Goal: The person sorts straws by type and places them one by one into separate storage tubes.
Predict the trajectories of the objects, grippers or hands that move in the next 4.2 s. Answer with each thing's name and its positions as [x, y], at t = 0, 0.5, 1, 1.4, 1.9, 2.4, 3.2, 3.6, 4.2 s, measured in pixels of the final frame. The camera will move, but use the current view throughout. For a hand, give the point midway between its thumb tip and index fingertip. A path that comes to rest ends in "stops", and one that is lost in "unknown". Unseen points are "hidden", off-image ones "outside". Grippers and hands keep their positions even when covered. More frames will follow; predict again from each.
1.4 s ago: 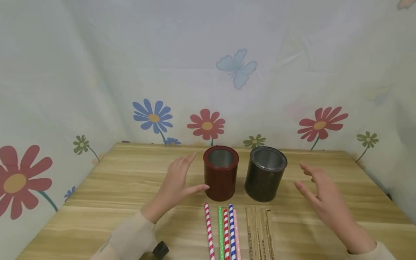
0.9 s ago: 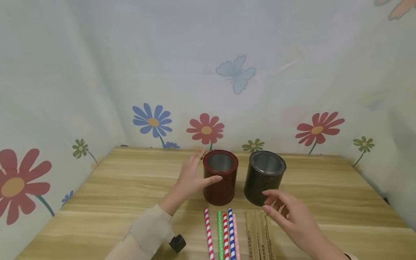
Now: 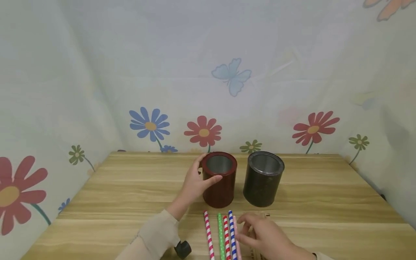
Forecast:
light pink straw: [237, 241] [237, 241] [238, 241] [238, 239] [243, 226] [249, 199] [240, 137] [229, 152] [225, 160]
right hand: [230, 228] [232, 236] [232, 239] [234, 240] [237, 224] [240, 184] [238, 131] [227, 142] [221, 158]

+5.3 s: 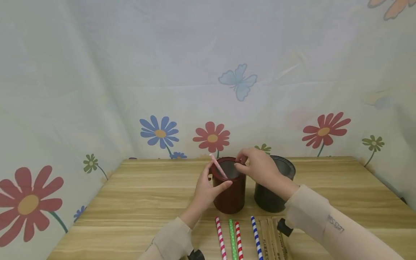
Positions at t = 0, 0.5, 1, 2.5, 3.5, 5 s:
blue and white striped straw: [257, 239] [257, 239] [257, 239] [257, 242] [261, 198] [235, 155]
right hand: [232, 164] [242, 181] [246, 211] [252, 231] [251, 177] [232, 146]

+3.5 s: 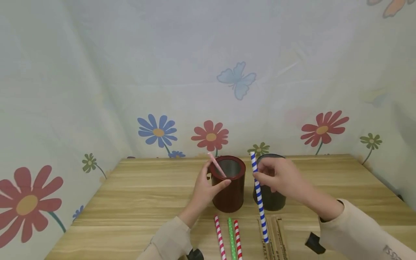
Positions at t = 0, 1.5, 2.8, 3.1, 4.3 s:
blue and white striped straw: [259, 197] [234, 154] [217, 165] stops
right hand: [250, 176] [231, 145] [219, 168] [220, 166] [234, 172]

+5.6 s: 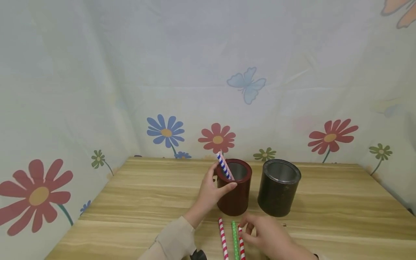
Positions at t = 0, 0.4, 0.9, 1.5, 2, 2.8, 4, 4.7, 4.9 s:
red and white striped straw: [242, 243] [242, 243] [241, 244] [244, 244] [247, 242] [263, 218] [258, 146] [245, 154] [241, 158]
right hand: [235, 229] [237, 238] [237, 241] [240, 244] [244, 238] [253, 198] [257, 135] [243, 145] [238, 151]

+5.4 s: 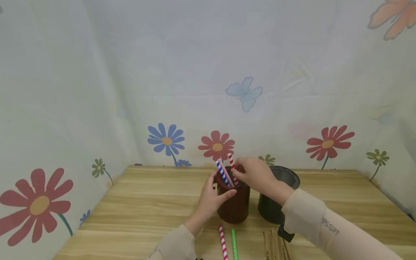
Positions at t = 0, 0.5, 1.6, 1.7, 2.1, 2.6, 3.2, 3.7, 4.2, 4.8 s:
right hand: [229, 171] [226, 176] [231, 170] [232, 170] [237, 177] [238, 193] [232, 219] [231, 236] [232, 243] [234, 241]

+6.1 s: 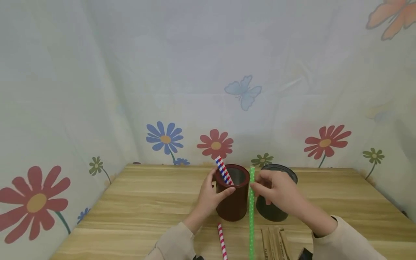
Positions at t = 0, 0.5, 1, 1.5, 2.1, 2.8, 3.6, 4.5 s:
green dotted straw: [252, 213] [252, 165] [250, 155] [241, 164] [232, 171] [228, 170] stops
right hand: [247, 186] [254, 148] [252, 139] [236, 156] [227, 170] [226, 170] [233, 181] [223, 237]

